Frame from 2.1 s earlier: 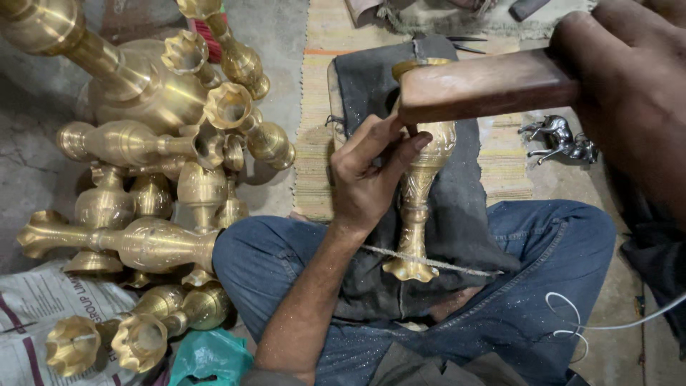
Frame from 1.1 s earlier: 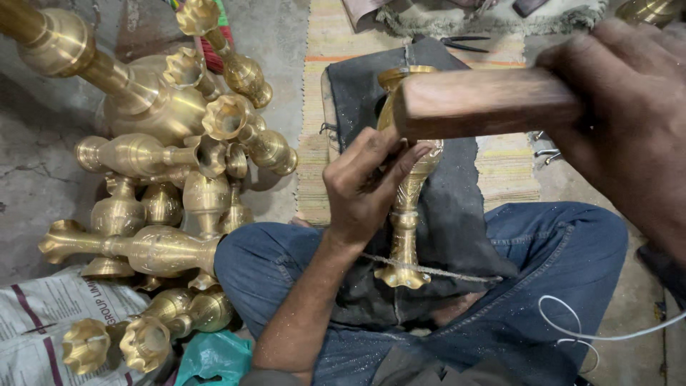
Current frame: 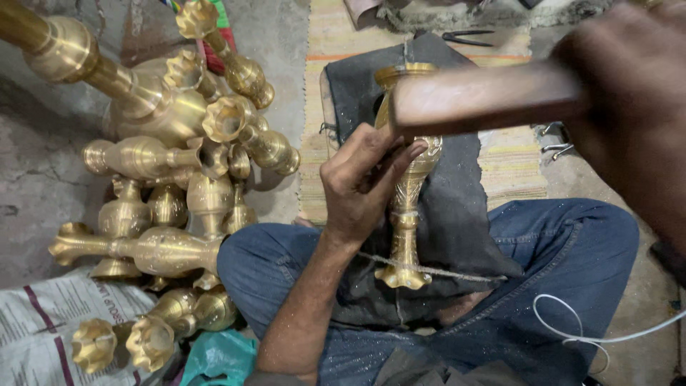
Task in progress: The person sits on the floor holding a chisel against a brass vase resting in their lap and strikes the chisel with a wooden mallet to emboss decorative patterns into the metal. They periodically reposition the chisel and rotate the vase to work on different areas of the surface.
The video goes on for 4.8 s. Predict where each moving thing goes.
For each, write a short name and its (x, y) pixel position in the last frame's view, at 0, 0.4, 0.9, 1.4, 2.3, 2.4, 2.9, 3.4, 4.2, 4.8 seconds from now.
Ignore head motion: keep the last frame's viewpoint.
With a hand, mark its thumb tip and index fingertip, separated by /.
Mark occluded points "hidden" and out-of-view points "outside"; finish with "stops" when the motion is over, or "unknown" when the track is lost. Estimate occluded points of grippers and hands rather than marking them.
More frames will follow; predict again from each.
wooden mallet block: (504, 96) (499, 102) (508, 78) (516, 105) (480, 46) (482, 33) outside (484, 21) (485, 10) (481, 34)
dark metal chisel: (406, 142) (410, 137) (415, 131) (410, 143) (407, 84) (406, 84) (407, 82) (407, 81) stops
left hand: (418, 150)/(407, 120) (420, 151)/(413, 129) (420, 154)/(415, 119) (411, 163)/(408, 129) (415, 115)/(408, 83) (417, 112)/(413, 81) (416, 112)/(406, 84) (413, 111)/(409, 79) stops
right hand: (570, 101)/(565, 69) (544, 111)/(558, 72) (530, 109)/(561, 71) (536, 113)/(553, 79) (501, 81)/(506, 45) (498, 69)/(504, 30) (504, 48)/(515, 13) (515, 50)/(518, 4) (507, 49)/outside (512, 60)/(510, 7)

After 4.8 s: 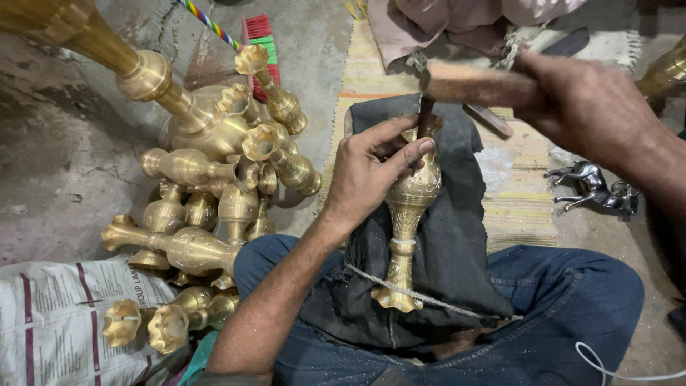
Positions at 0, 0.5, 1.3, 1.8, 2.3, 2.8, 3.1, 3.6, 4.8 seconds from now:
wooden mallet block: (495, 88) (558, 57) (493, 85) (538, 45) (491, 90) (523, 44) (479, 89) (445, 143) (463, 69)
dark metal chisel: (423, 122) (423, 121) (423, 121) (425, 119) (423, 121) (422, 119) (407, 120) (350, 170) (404, 134)
left hand: (424, 150)/(423, 121) (426, 149)/(422, 126) (425, 145)/(423, 120) (428, 146)/(428, 121) (426, 145)/(425, 120) (426, 141)/(425, 117) (414, 140)/(415, 121) (359, 173)/(352, 155) (421, 143)/(405, 133)
right hand: (522, 113)/(522, 67) (516, 84)/(536, 71) (520, 113)/(519, 71) (515, 99)/(523, 68) (518, 112)/(524, 77) (517, 101)/(528, 64) (505, 124)/(514, 85) (428, 201)/(433, 120) (483, 94)/(488, 46)

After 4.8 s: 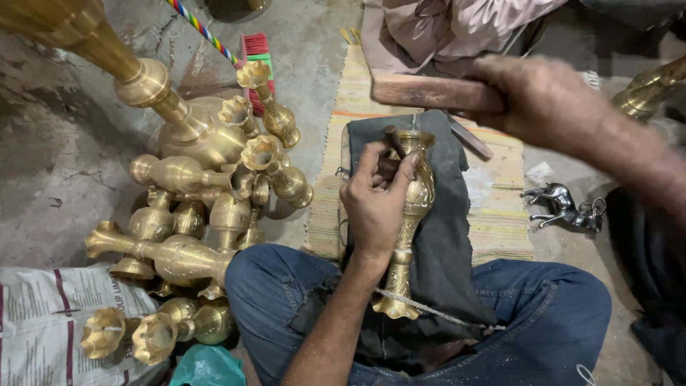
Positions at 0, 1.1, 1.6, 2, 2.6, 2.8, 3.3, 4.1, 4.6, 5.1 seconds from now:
wooden mallet block: (452, 94) (498, 35) (466, 50) (456, 92) (451, 104) (464, 55) (457, 103) (471, 48) (459, 99) (455, 106)
left hand: (414, 159)/(400, 149) (414, 158)/(399, 140) (412, 160)/(399, 138) (413, 161)/(397, 137) (413, 161)/(401, 137) (414, 158)/(402, 134) (415, 159)/(402, 132) (417, 160)/(405, 138) (419, 159)/(406, 137) (414, 338)/(407, 298)
right hand: (470, 117)/(474, 75) (484, 84)/(504, 65) (483, 90)/(480, 49) (502, 77)/(492, 55) (499, 104)/(499, 71) (499, 103)/(493, 71) (496, 107)/(495, 76) (491, 102)/(491, 69) (494, 112)/(493, 80) (434, 131)/(436, 118)

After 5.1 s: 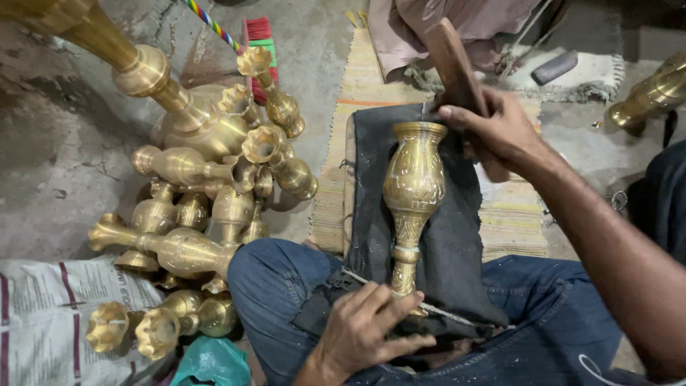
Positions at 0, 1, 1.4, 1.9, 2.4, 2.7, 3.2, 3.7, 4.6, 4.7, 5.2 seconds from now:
wooden mallet block: (466, 94) (444, 151) (449, 153) (455, 154) (464, 166) (461, 158) (440, 153) (425, 162) (462, 146) (458, 152) (451, 153)
dark metal chisel: hidden hidden (380, 369) (394, 371) (403, 376) (406, 376) (362, 328) (375, 215) (387, 208) (399, 215) (391, 221)
engraved brass vase: (412, 212) (410, 258) (409, 259) (411, 260) stops
left hand: (419, 335)/(412, 295) (396, 359)/(416, 348) (392, 358)/(408, 339) (397, 350)/(420, 340) (405, 353)/(423, 344) (403, 351)/(426, 344) (391, 347)/(397, 311) (382, 232)/(381, 211) (407, 221)/(390, 194) (415, 225)/(398, 196) (411, 226)/(393, 210)
right hand: (444, 121)/(446, 107) (421, 184)/(427, 172) (426, 190)/(432, 175) (425, 185)/(436, 173) (434, 190)/(445, 180) (435, 191)/(442, 177) (427, 190)/(432, 166) (416, 189)/(427, 172) (465, 178)/(481, 146) (474, 179)/(478, 140) (478, 164)/(469, 127)

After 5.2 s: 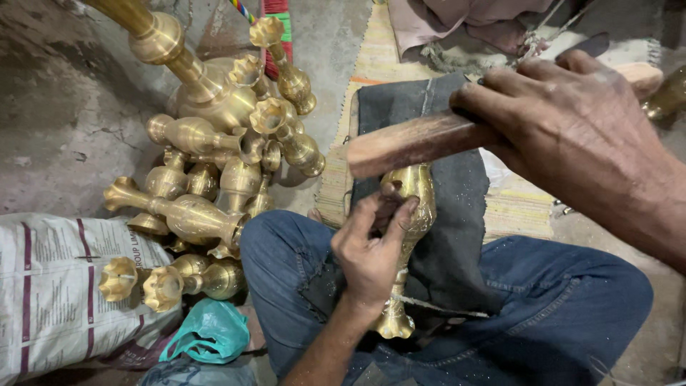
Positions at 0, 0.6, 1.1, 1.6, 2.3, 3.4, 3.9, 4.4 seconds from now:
wooden mallet block: (456, 132) (437, 116) (453, 149) (467, 150) (473, 143) (490, 157) (516, 131) (531, 121)
dark metal chisel: (390, 197) (392, 194) (397, 198) (401, 199) (404, 196) (409, 203) (414, 201) (415, 203)
left hand: (410, 204)/(392, 187) (408, 205)/(391, 186) (410, 201)/(396, 202) (414, 201)/(403, 195) (416, 208)/(404, 186) (421, 213)/(412, 190) (420, 220)/(413, 189) (421, 219)/(414, 187)
right hand: (482, 144)/(476, 105) (476, 144)/(475, 101) (515, 137)/(505, 111) (515, 154)/(514, 121) (507, 153)/(512, 118) (522, 159)/(523, 123) (529, 166)/(539, 132) (517, 143)/(522, 130)

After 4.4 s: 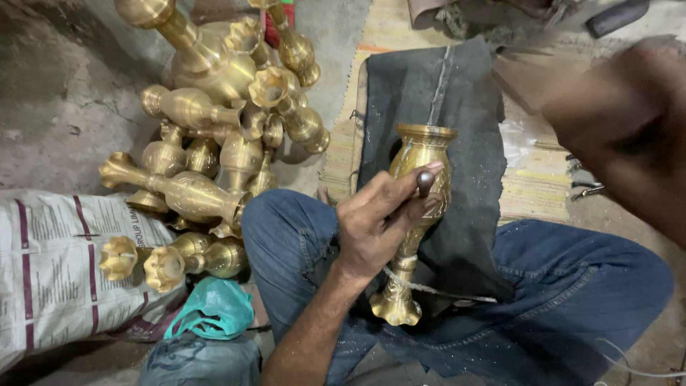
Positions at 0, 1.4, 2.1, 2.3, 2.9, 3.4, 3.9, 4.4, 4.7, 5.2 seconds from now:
wooden mallet block: (557, 96) (503, 164) (505, 168) (505, 174) (531, 164) (573, 145) (491, 134) (446, 148) (497, 113) (538, 152)
dark metal chisel: (424, 184) hidden hidden hidden (433, 193) (440, 190) (359, 165) (417, 164) (449, 179) (452, 173)
left hand: (430, 202)/(424, 168) (424, 212)/(430, 187) (418, 210)/(417, 195) (418, 210)/(420, 190) (433, 214)/(443, 175) (432, 210)/(448, 176) (366, 166)/(365, 141) (419, 195)/(422, 157) (440, 205)/(447, 166) (441, 200)/(449, 162)
right hand: (539, 121)/(547, 106) (543, 164)/(547, 127) (543, 162)/(561, 134) (541, 165)/(554, 138) (558, 166)/(576, 137) (565, 177)/(573, 156) (456, 201)/(497, 105) (433, 213)/(447, 113) (477, 160)/(505, 114) (541, 174)/(568, 137)

